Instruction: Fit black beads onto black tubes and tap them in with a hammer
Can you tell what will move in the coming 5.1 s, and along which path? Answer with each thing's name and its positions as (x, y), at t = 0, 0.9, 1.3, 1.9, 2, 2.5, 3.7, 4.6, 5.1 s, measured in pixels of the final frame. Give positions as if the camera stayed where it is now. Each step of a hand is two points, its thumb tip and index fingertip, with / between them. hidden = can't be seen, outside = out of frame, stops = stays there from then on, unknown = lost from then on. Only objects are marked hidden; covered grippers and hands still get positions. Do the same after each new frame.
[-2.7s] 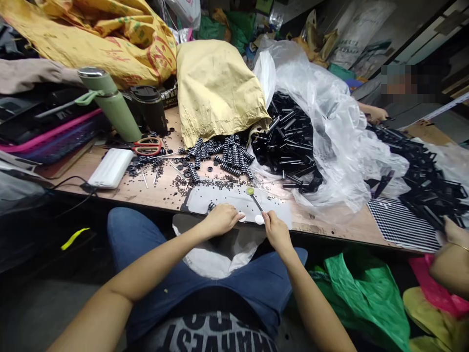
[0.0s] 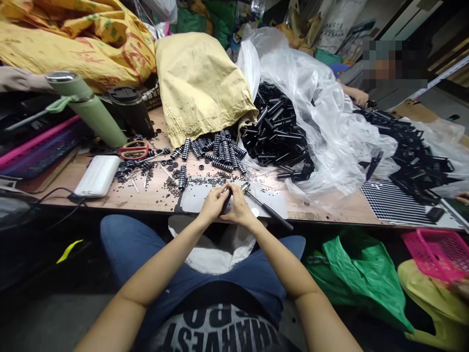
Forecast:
hammer with yellow-green head and black handle: (265, 206) (256, 210) (230, 212) (266, 211) (266, 211) (266, 211) (266, 211) (262, 206) (253, 198)
strip of black beads: (182, 177) (182, 177) (182, 177) (189, 173) (186, 176) (223, 180) (222, 205) (223, 198) (228, 204)
black tube: hidden hidden hidden (284, 176) (285, 169) (231, 189) (227, 200) (229, 196) hidden
left hand: (230, 192)/(230, 186) (228, 207)/(233, 196) (232, 207)/(234, 195) (183, 183)/(183, 178) (192, 186)/(193, 182) (233, 180)/(226, 187) (229, 181)/(232, 186) (223, 203)/(230, 195) (231, 208)/(232, 193)
right hand: (220, 213)/(226, 182) (257, 212)/(256, 219) (234, 215)/(235, 220) (285, 182)/(283, 179) (288, 177)/(283, 175) (240, 194)/(231, 189) (223, 218)/(227, 180) (260, 207)/(263, 210) (250, 206)/(246, 211)

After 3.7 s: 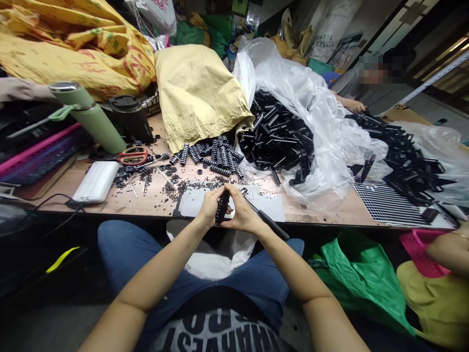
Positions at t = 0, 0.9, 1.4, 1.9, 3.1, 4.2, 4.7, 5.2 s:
hammer with yellow-green head and black handle: (262, 215) (259, 209) (250, 200) (243, 199) hidden (260, 207) stops
strip of black beads: (220, 208) (220, 202) (226, 208) (231, 214) hidden hidden hidden hidden
strip of black beads: hidden hidden hidden hidden (224, 183) (217, 195) (218, 206) (221, 197)
black tube: hidden hidden hidden hidden (234, 180) (240, 216) (224, 207) (225, 193)
left hand: (226, 185)/(229, 189) (221, 207)/(227, 198) (229, 211)/(230, 197) (227, 202)/(228, 195) (233, 182)/(230, 184) (218, 181)/(218, 178) (222, 184)/(228, 187) (228, 195)/(229, 189)
right hand: (221, 222)/(225, 184) (258, 210)/(261, 213) (247, 208)/(244, 214) (246, 203)/(246, 209) (244, 168)/(232, 183) (237, 232)/(240, 198) (219, 229)/(227, 185) (219, 215)/(225, 185)

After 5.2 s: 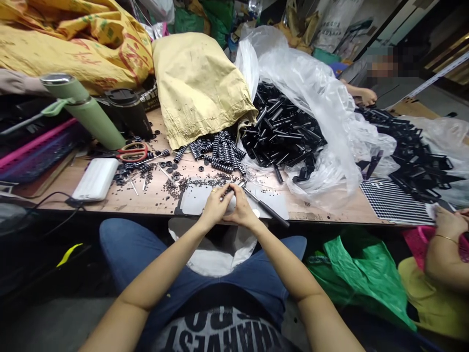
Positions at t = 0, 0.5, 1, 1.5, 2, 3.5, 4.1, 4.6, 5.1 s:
hammer with yellow-green head and black handle: (262, 204) (262, 196) (230, 216) (258, 200) (250, 199) (262, 210) stops
strip of black beads: (224, 195) (224, 196) (227, 224) (230, 255) hidden hidden hidden hidden hidden
black tube: (228, 191) (230, 194) (230, 224) (230, 258) hidden hidden hidden hidden hidden
strip of black beads: hidden hidden hidden hidden hidden (216, 183) (225, 189) (221, 185) (217, 180)
black tube: hidden hidden hidden hidden hidden hidden hidden (250, 160) (231, 187)
left hand: (231, 193)/(231, 187) (221, 202)/(229, 194) (234, 209)/(235, 194) (201, 156)/(200, 155) (190, 152)/(191, 151) (221, 183)/(221, 176) (230, 190)/(232, 184) (225, 188)/(226, 178) (227, 179)/(225, 181)
right hand: (221, 213)/(227, 183) (263, 202)/(263, 205) (232, 218)/(234, 223) (259, 203)/(262, 208) (243, 191)/(246, 192) (222, 179)/(222, 174) (232, 186)/(232, 180) (248, 166)/(246, 160) (232, 186)/(231, 185)

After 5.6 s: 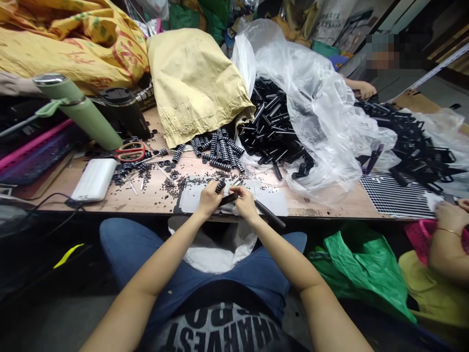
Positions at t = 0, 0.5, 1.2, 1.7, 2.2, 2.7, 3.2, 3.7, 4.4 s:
hammer with yellow-green head and black handle: (260, 206) (260, 206) (260, 206) (260, 206) (257, 201) (254, 203) (237, 203) (263, 202) (267, 206)
strip of black beads: (220, 187) (219, 188) (219, 207) (223, 207) (223, 198) (226, 215) (228, 232) (231, 252) hidden
black tube: (229, 198) (232, 199) (228, 206) (228, 200) (229, 195) (230, 196) (211, 197) (231, 255) hidden
left hand: (223, 187)/(222, 189) (222, 188)/(220, 189) (224, 191)/(228, 191) (230, 188)/(232, 195) (222, 202)/(229, 194) (226, 204)/(231, 193) (232, 202)/(233, 188) (216, 174)/(220, 169) (234, 180)/(228, 183)
right hand: (230, 193)/(229, 192) (236, 201)/(236, 198) (225, 225)/(231, 185) (223, 221)/(228, 185) (249, 202)/(254, 196) (254, 206)/(253, 211) (237, 205)/(237, 212) (262, 200)/(264, 203) (235, 198)/(238, 189)

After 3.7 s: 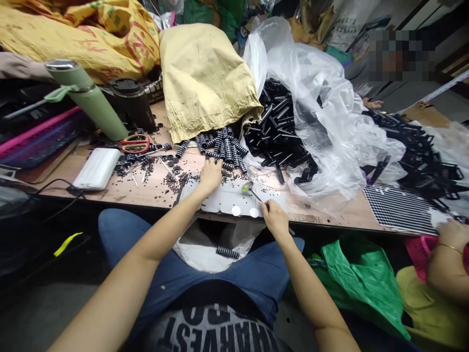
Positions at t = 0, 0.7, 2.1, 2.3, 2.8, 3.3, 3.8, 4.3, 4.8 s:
hammer with yellow-green head and black handle: (264, 204) (268, 209) (268, 209) (268, 209) (264, 206) (275, 206) (248, 213) (225, 217) (268, 204)
strip of black beads: hidden (224, 183) (228, 195) (228, 197) (230, 199) (227, 193) (229, 209) (232, 227) (235, 246)
black tube: hidden (235, 184) (232, 196) (231, 196) (235, 198) (232, 191) (215, 197) (214, 197) (232, 246)
left hand: (219, 173)/(222, 168) (237, 181)/(230, 183) (231, 189)/(233, 185) (228, 193)/(233, 187) (223, 205)/(238, 194) (224, 197)/(232, 190) (240, 212)/(236, 190) (235, 209)/(236, 192) (235, 163)/(230, 154)
right hand: (263, 202)/(265, 205) (236, 198)/(240, 190) (223, 213)/(235, 181) (223, 212)/(234, 183) (264, 207)/(271, 203) (272, 212)/(266, 213) (245, 215)/(240, 217) (230, 220)/(231, 223) (268, 208)/(271, 212)

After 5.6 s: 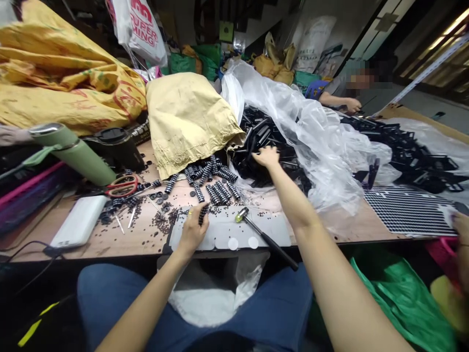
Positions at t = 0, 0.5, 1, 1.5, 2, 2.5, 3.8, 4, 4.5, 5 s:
hammer with yellow-green head and black handle: (265, 238) (265, 238) (265, 238) (265, 238) (265, 238) (265, 238) (257, 249) (249, 247) (256, 243) (254, 250)
strip of black beads: (203, 213) (203, 218) (208, 216) (218, 229) (218, 236) (219, 245) (222, 233) (226, 242) (238, 267) (237, 298)
black tube: hidden hidden (253, 196) (235, 210) (237, 225) (225, 239) (231, 231) (212, 234) (238, 269) (236, 303)
bunch of black tubes: (258, 156) (251, 196) (244, 204) stops
left hand: (207, 215)/(208, 203) (205, 221)/(204, 207) (216, 218)/(212, 211) (234, 225)/(227, 225) (220, 223)/(226, 219) (222, 224)/(228, 219) (225, 242)/(233, 230) (236, 252)/(234, 231) (228, 241)/(232, 236) (224, 198)/(228, 198)
right hand: (252, 155)/(260, 154) (247, 197)/(246, 193) (259, 194)/(252, 193) (244, 214)/(245, 198) (231, 243)/(237, 205) (219, 269)/(222, 221) (260, 253)/(260, 262) (244, 257)/(243, 259) (255, 247)/(259, 252) (231, 204)/(231, 202)

